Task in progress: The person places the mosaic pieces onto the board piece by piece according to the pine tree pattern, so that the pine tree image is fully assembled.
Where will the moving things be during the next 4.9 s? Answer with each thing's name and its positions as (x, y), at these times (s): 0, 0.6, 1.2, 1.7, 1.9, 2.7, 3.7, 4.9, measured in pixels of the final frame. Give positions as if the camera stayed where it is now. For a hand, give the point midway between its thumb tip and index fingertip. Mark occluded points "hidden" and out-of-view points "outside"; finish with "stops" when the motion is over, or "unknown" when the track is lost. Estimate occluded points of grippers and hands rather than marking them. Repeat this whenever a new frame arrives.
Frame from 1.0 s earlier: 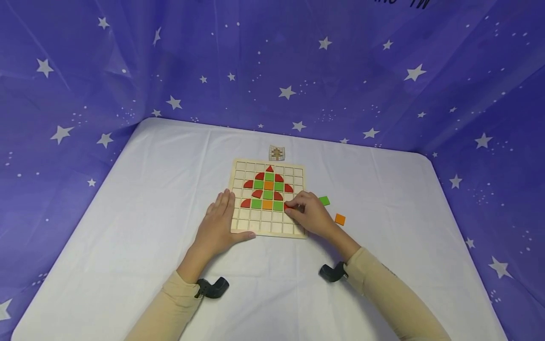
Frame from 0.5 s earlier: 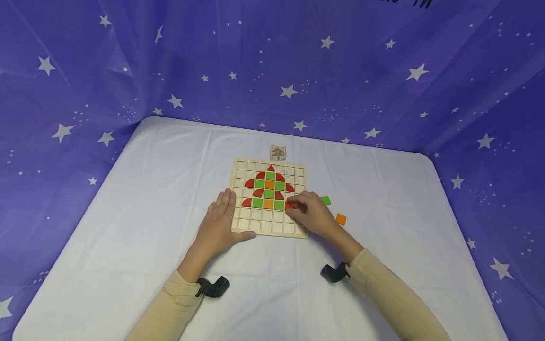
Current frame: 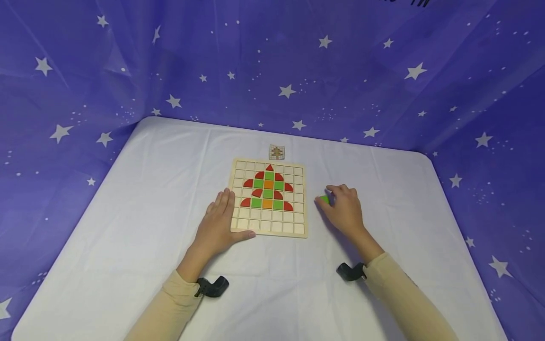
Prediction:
green square tile: (324, 200) (322, 200) (322, 200) (294, 202) (281, 206) (266, 216) stops
right hand: (320, 195) (320, 200) (318, 200) (291, 204) (277, 208) (260, 219) (261, 219) (314, 210)

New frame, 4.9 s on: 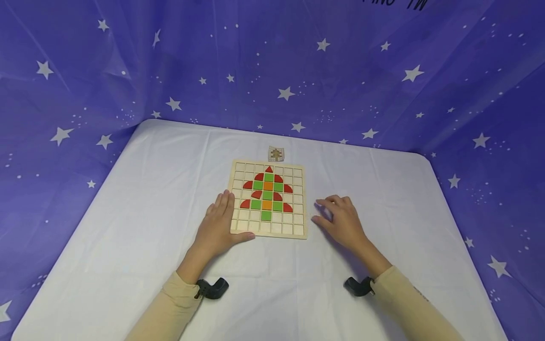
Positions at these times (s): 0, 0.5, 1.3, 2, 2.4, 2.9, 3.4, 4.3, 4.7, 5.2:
orange square tile: hidden (339, 219) (336, 219) (327, 217) (293, 217) (268, 224) stops
right hand: (313, 211) (338, 220) (334, 221) (322, 219) (289, 220) (264, 228) (261, 228) (259, 228) (259, 233) (261, 232)

